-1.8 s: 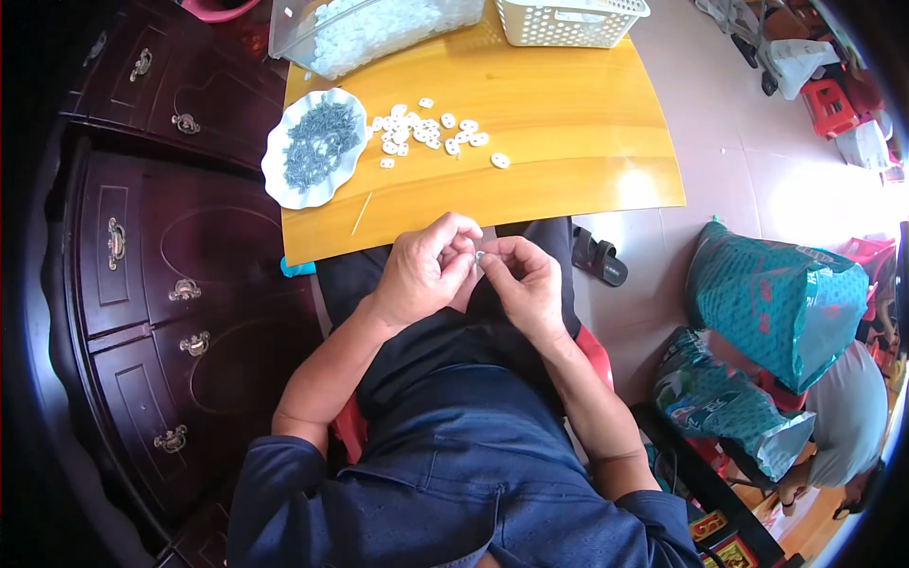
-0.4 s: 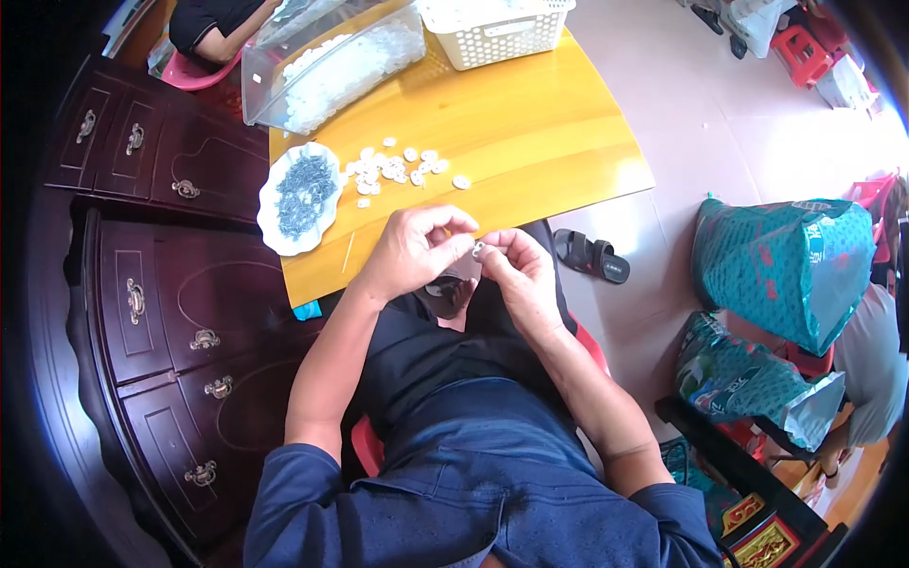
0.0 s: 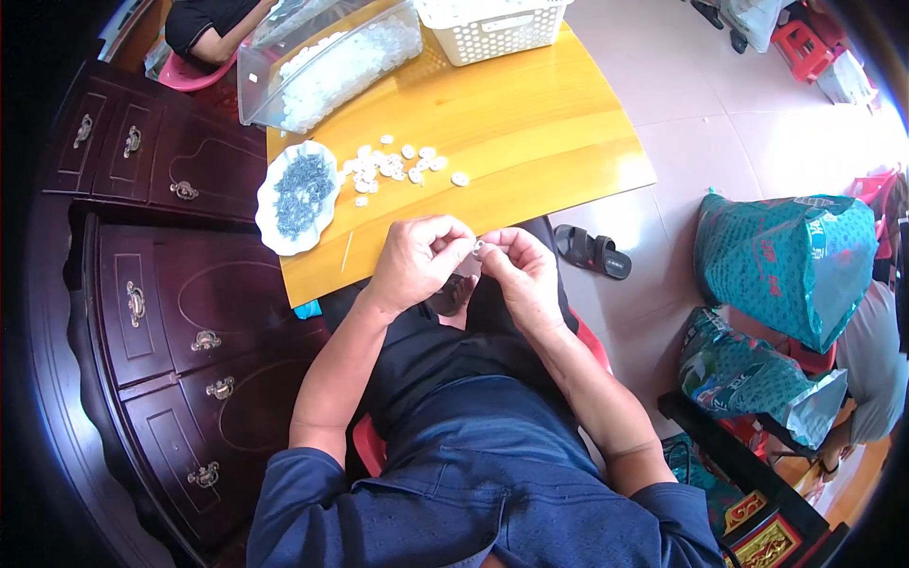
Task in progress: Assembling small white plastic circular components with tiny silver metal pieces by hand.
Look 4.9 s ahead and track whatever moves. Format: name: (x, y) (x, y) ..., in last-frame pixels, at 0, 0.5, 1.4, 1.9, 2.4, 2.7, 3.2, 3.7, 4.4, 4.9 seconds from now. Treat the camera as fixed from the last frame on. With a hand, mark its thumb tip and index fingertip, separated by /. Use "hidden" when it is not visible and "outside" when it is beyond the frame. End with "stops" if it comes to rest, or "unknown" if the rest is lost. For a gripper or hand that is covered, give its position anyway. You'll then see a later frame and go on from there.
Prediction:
round white plastic cap: (460, 179) (460, 179) (440, 163) (450, 215) (459, 238) (463, 243) stops
left hand: (467, 240)/(467, 243) (453, 227)/(457, 222) (454, 185)/(449, 184) (447, 215)/(455, 207) (457, 247)/(461, 229) (460, 249)/(466, 232) (464, 255)/(470, 235) stops

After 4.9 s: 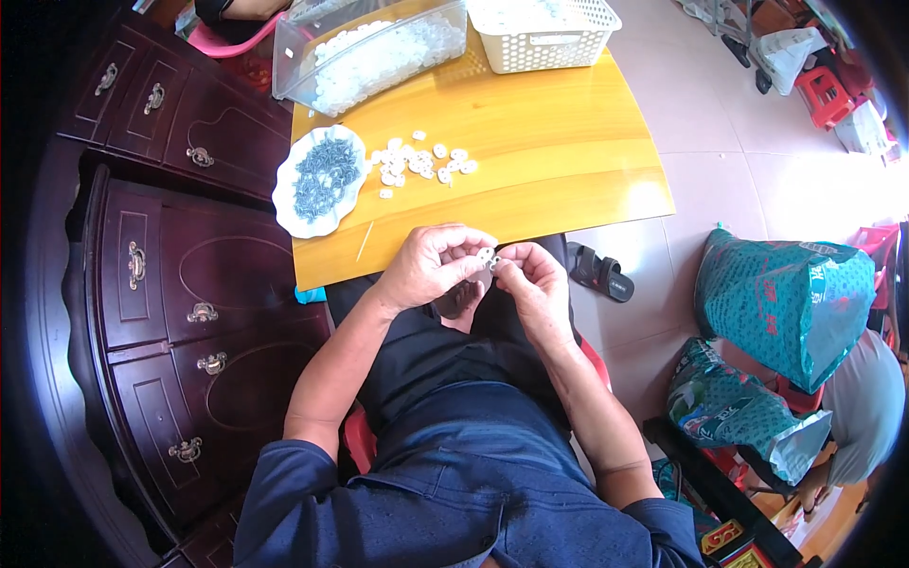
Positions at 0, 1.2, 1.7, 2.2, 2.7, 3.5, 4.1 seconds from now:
round white plastic cap: (486, 254) (488, 261) (491, 260) (489, 265) (494, 265) (494, 259) (474, 188)

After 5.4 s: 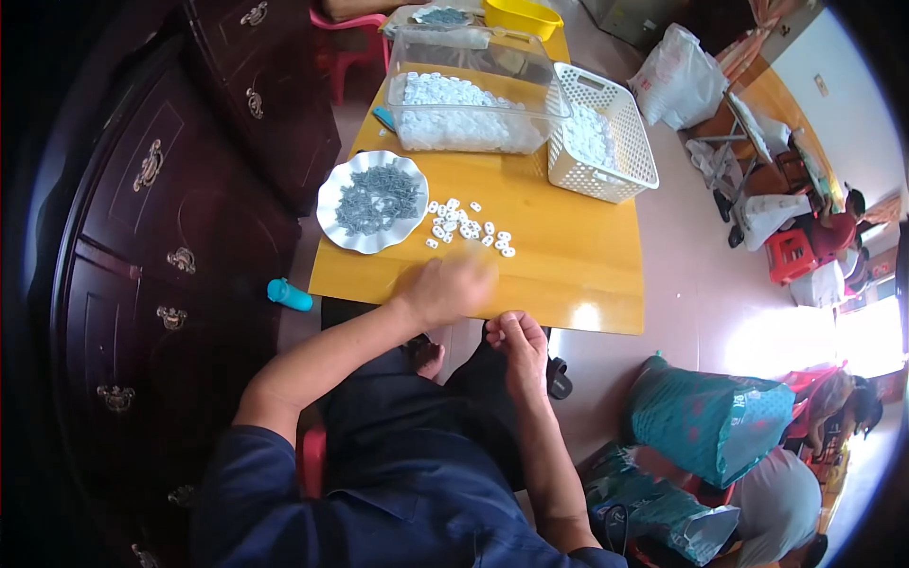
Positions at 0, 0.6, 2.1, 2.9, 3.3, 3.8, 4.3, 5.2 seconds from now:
small white plastic insert: (432, 243) (434, 242) (455, 374) (446, 381) (443, 382) (447, 378) (451, 380) (479, 362)
left hand: (486, 295)/(490, 269) (460, 323)/(462, 318) (434, 363)/(440, 360) (434, 370)/(437, 369) (433, 372)/(436, 371) (438, 368)/(441, 367) (440, 371)/(444, 368) (434, 279)/(437, 253)
right hand: (510, 313)/(498, 321) (449, 246)/(449, 239) (461, 367)/(462, 358) (451, 375)/(452, 369) (449, 377)/(450, 370) (451, 372)/(452, 366) (454, 374)/(457, 367) (481, 359)/(482, 348)

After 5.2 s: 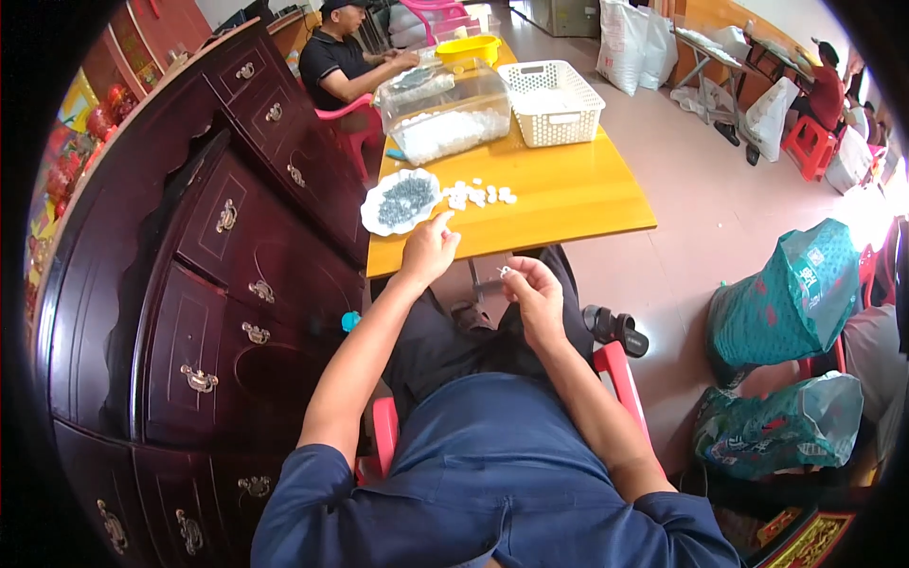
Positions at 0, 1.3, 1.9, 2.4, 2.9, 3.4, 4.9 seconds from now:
small white plastic insert: (503, 271) (517, 264) (509, 267) (513, 260) (494, 271) (494, 270) (475, 289)
round white plastic cap: (449, 213) hidden hidden (511, 313) (466, 284) (472, 288) (458, 282)
left hand: (458, 236)/(455, 218) (512, 307)/(510, 303) (519, 322)/(524, 317) (510, 317)/(516, 306) (466, 290)/(468, 275) (467, 288)/(471, 281) (458, 290)/(458, 275)
right hand: (507, 273)/(506, 267) (522, 268)/(521, 261) (512, 269)/(513, 263) (513, 265)/(512, 257) (500, 272)/(497, 264) (501, 272)/(498, 264) (480, 289)/(476, 283)

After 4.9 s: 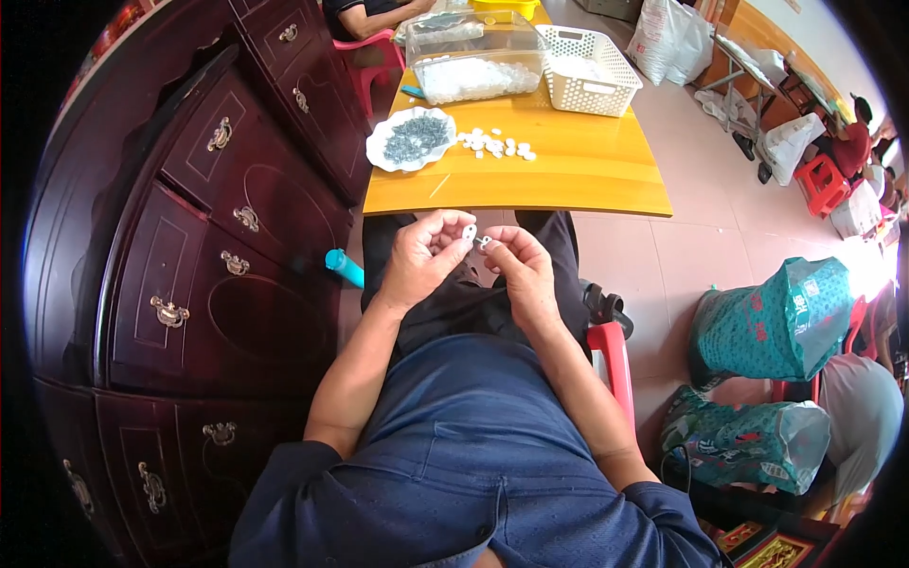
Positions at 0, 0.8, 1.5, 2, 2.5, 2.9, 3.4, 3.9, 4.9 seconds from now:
round white plastic cap: (469, 231) (474, 238) (478, 246) (480, 249) (485, 245) (485, 242) (488, 233) (487, 233) (476, 239)
left hand: (467, 240)/(469, 224) (472, 246)/(478, 227) (483, 259)/(484, 230) (484, 261)/(484, 235) (490, 252)/(493, 230) (489, 250)/(493, 226) (486, 247)/(481, 235) (485, 243)/(483, 246) (477, 244)/(468, 247)

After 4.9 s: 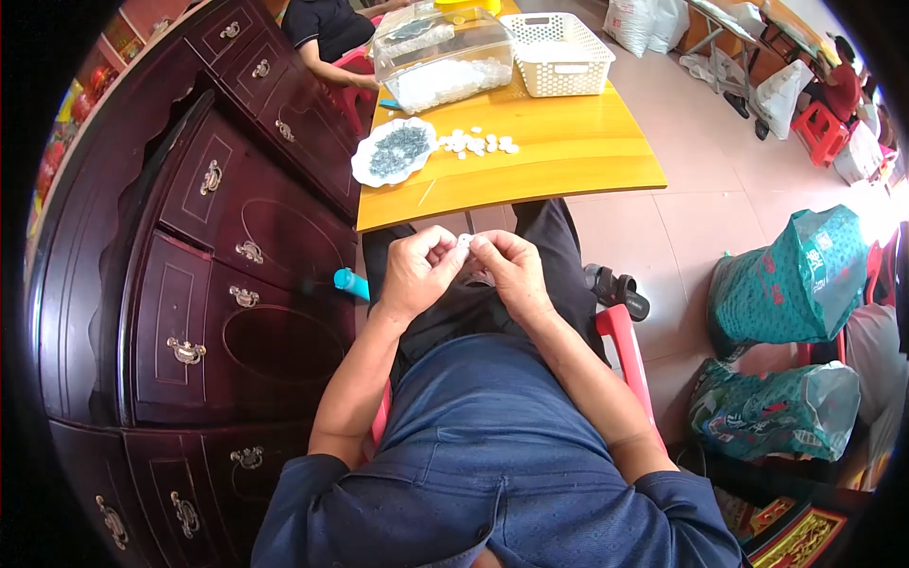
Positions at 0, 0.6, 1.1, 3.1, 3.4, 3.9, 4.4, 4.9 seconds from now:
small white plastic insert: (464, 241) (466, 241) (469, 237) (467, 241) (466, 243) (459, 256) stops
round white plastic cap: (464, 241) (466, 241) (469, 237) (467, 241) (466, 243) (459, 256) stops
left hand: (465, 247)/(457, 251) (462, 246)/(460, 257) (464, 247)/(460, 258) (464, 250)/(460, 261) (465, 252)/(459, 256) (462, 271)/(463, 243) (464, 270)/(466, 252) (466, 264)/(467, 250)
right hand: (476, 242)/(468, 247) (476, 241)/(470, 249) (479, 237)/(472, 245) (476, 241)/(470, 247) (477, 241)/(470, 251) (469, 249)/(465, 262) stops

